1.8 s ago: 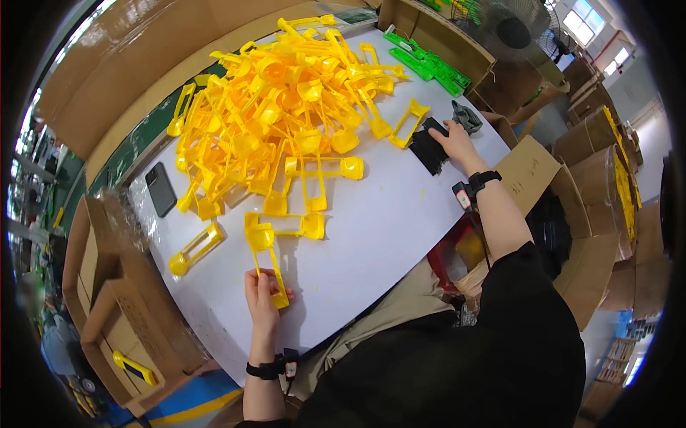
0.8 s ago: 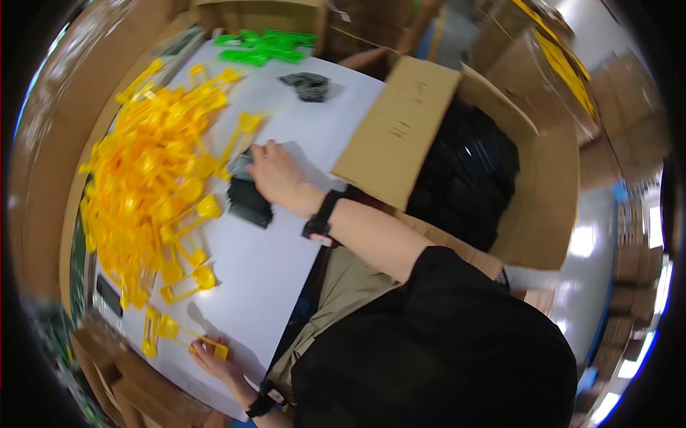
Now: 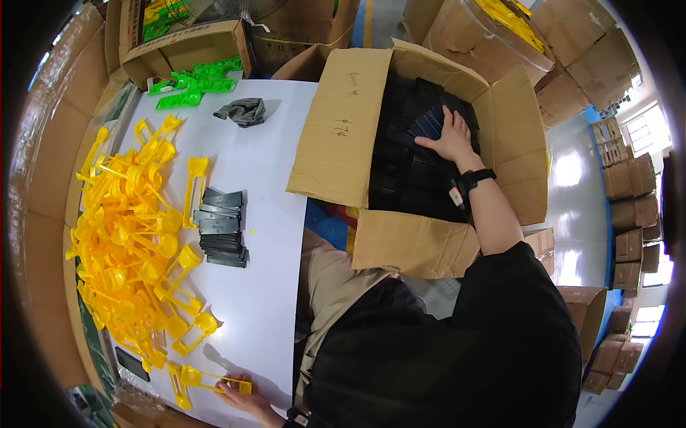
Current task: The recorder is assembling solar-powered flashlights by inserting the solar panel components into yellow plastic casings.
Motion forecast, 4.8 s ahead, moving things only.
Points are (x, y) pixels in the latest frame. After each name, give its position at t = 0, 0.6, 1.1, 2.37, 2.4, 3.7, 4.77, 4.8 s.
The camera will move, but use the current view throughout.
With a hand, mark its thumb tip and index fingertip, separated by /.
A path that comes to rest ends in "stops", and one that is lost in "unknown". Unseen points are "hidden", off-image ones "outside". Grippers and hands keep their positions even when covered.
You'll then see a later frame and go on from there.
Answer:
yellow plastic flashlight casing: (214, 382) (214, 377) (213, 376) (213, 379) (213, 380) (211, 388) (206, 393) (206, 393)
stack of black solar panels: (431, 122) (427, 119) (430, 121) (426, 118) (427, 118) (436, 78) (237, 294) (238, 294)
left hand: (218, 383)/(221, 380) (219, 379)/(220, 375) (218, 378)/(221, 374) (217, 381)/(218, 378) (217, 381)/(218, 378) (216, 393)/(218, 388) (214, 398)/(216, 395) (213, 398)/(215, 394)
right hand: (419, 144)/(447, 105) (417, 134)/(446, 100) (421, 137)/(448, 103) (423, 136)/(431, 115) (423, 136)/(432, 115) (397, 77)/(408, 72) (244, 328)/(223, 309) (246, 324)/(225, 307)

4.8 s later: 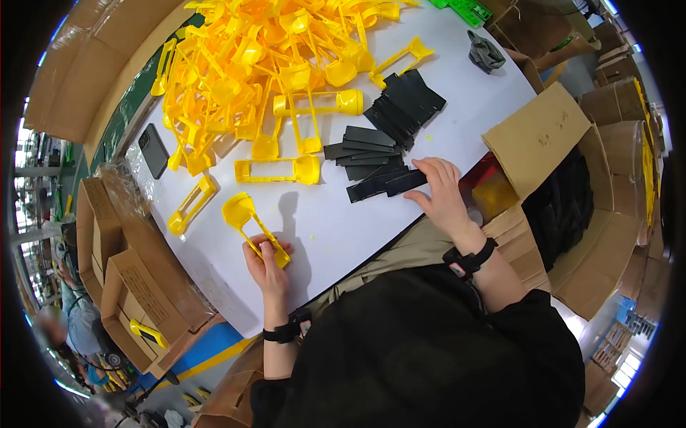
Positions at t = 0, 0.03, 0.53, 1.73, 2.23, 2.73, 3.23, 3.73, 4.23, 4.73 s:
yellow plastic flashlight casing: (256, 230) (257, 230) (255, 235) (298, 229) (301, 222) (300, 223) (304, 221) (320, 220) (326, 219) (322, 227)
stack of black solar panels: (370, 163) (370, 163) (365, 165) (380, 145) stops
small bunch of black solar panels: hidden hidden hidden hidden hidden hidden (580, 212) (598, 214) (588, 204) (590, 207)
left hand: (264, 244)/(267, 240) (264, 242)/(266, 239) (262, 247)/(265, 243) (311, 235)/(310, 234) (314, 227)/(313, 228) (311, 229)/(312, 228) (318, 228)/(316, 227) (325, 227)/(322, 231) (330, 226)/(327, 233) (328, 232)/(323, 242)
right hand: (405, 196)/(415, 161) (409, 194)/(417, 161) (388, 205)/(386, 196) (573, 190)/(581, 188) (574, 196)/(578, 191) (591, 195)/(593, 198) (583, 215)/(585, 222) (595, 220)/(599, 215) (587, 217)/(592, 204) (593, 215)/(595, 210)

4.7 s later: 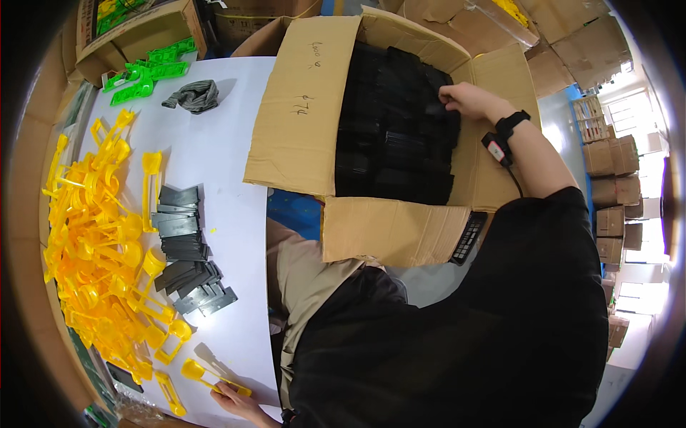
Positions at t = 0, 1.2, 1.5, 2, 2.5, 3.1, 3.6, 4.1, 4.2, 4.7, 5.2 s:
yellow plastic flashlight casing: (215, 380) (219, 398) stops
stack of black solar panels: (180, 224) (180, 224) (180, 224) (180, 224) (190, 229) (196, 222) (198, 221) (199, 221) (199, 223) (201, 196) (201, 196)
stack of black solar panels: (195, 288) (195, 288) (196, 301) (194, 304) (181, 318) (181, 318) (181, 318) (181, 318) (181, 318) (198, 304) (195, 272)
small bunch of black solar panels: (437, 106) (285, 92) (182, 185) (204, 184) (207, 177) (225, 151) (219, 173) (206, 181) (198, 189) (193, 189) (193, 184)
left hand: (217, 384)/(225, 387) (211, 391)/(196, 395) (228, 330)/(177, 319) (206, 335)/(178, 322) (186, 290)/(155, 277) (189, 282)/(160, 269) (193, 286)/(164, 273) (195, 287)/(160, 269) (196, 287)/(162, 269) (211, 330)/(172, 321) unknown
right hand: (449, 109)/(447, 102) (241, 144)/(234, 115) (160, 214)/(159, 207) (179, 234)/(182, 207) (179, 224)/(163, 202) (191, 170)/(196, 162) (192, 213)/(186, 191) (180, 234)/(166, 220) (166, 250)/(154, 232) (166, 223)/(154, 209) (156, 210)/(159, 200)

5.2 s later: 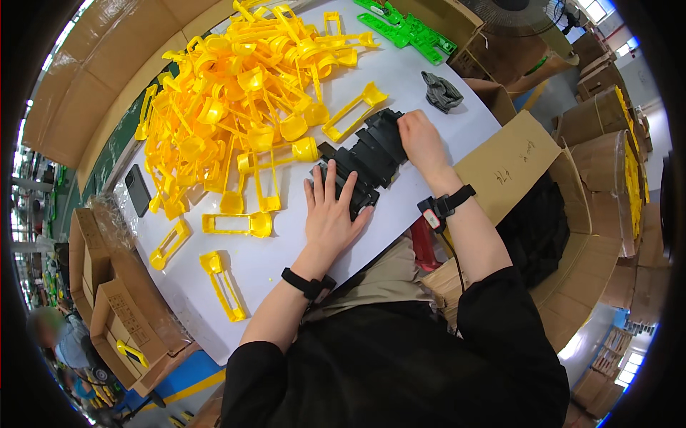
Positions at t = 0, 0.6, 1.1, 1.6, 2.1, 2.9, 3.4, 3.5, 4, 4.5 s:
stack of black solar panels: (342, 183) (367, 160) (357, 167) stops
small bunch of black solar panels: (388, 131) (406, 125) stops
stack of black solar panels: hidden hidden (559, 199) (558, 196) (556, 196) (554, 201) (561, 201) (564, 193) (424, 110) (418, 105)
right hand: (398, 125)/(404, 122) (496, 135)/(502, 125) (533, 216)/(561, 191) (547, 207)/(565, 191) (551, 206)/(568, 191) (547, 211)/(560, 197) (557, 198)/(560, 193) (559, 187)/(562, 181) (426, 131)/(438, 100) (434, 123)/(450, 99)

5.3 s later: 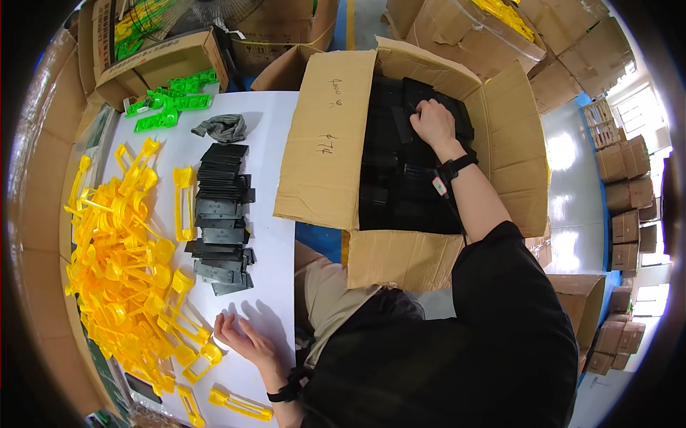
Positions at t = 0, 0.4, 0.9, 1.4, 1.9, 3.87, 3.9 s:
stack of black solar panels: hidden hidden hidden (454, 95) (450, 113) (408, 74) (391, 81)
right hand: (416, 116)/(420, 111) (397, 124)/(406, 121) (441, 123)/(446, 119) (456, 100)/(463, 92) (452, 127)/(447, 98) (399, 80)/(394, 74) (379, 85)/(375, 79)

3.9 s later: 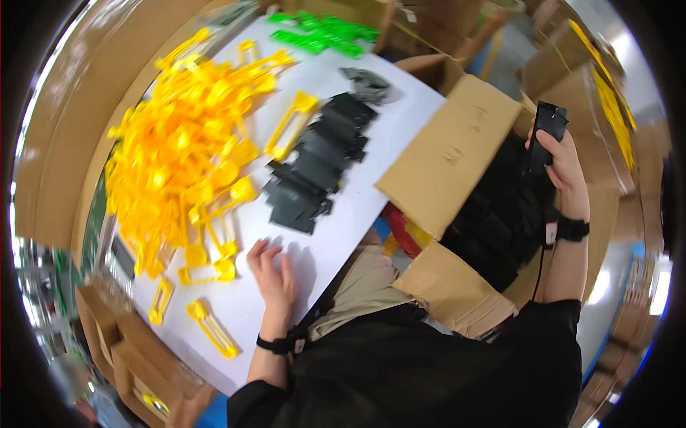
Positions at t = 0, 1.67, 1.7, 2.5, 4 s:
stack of black solar panels: (546, 133) (291, 222) stops
left hand: (284, 256)/(279, 249) (294, 229)/(268, 214) (291, 228)/(268, 214) (281, 225)/(269, 217) (279, 224)/(271, 219)
right hand: (539, 130)/(534, 123) (506, 227)/(533, 214) (507, 228)/(534, 216) (508, 232)/(533, 230) (514, 225)/(522, 212)

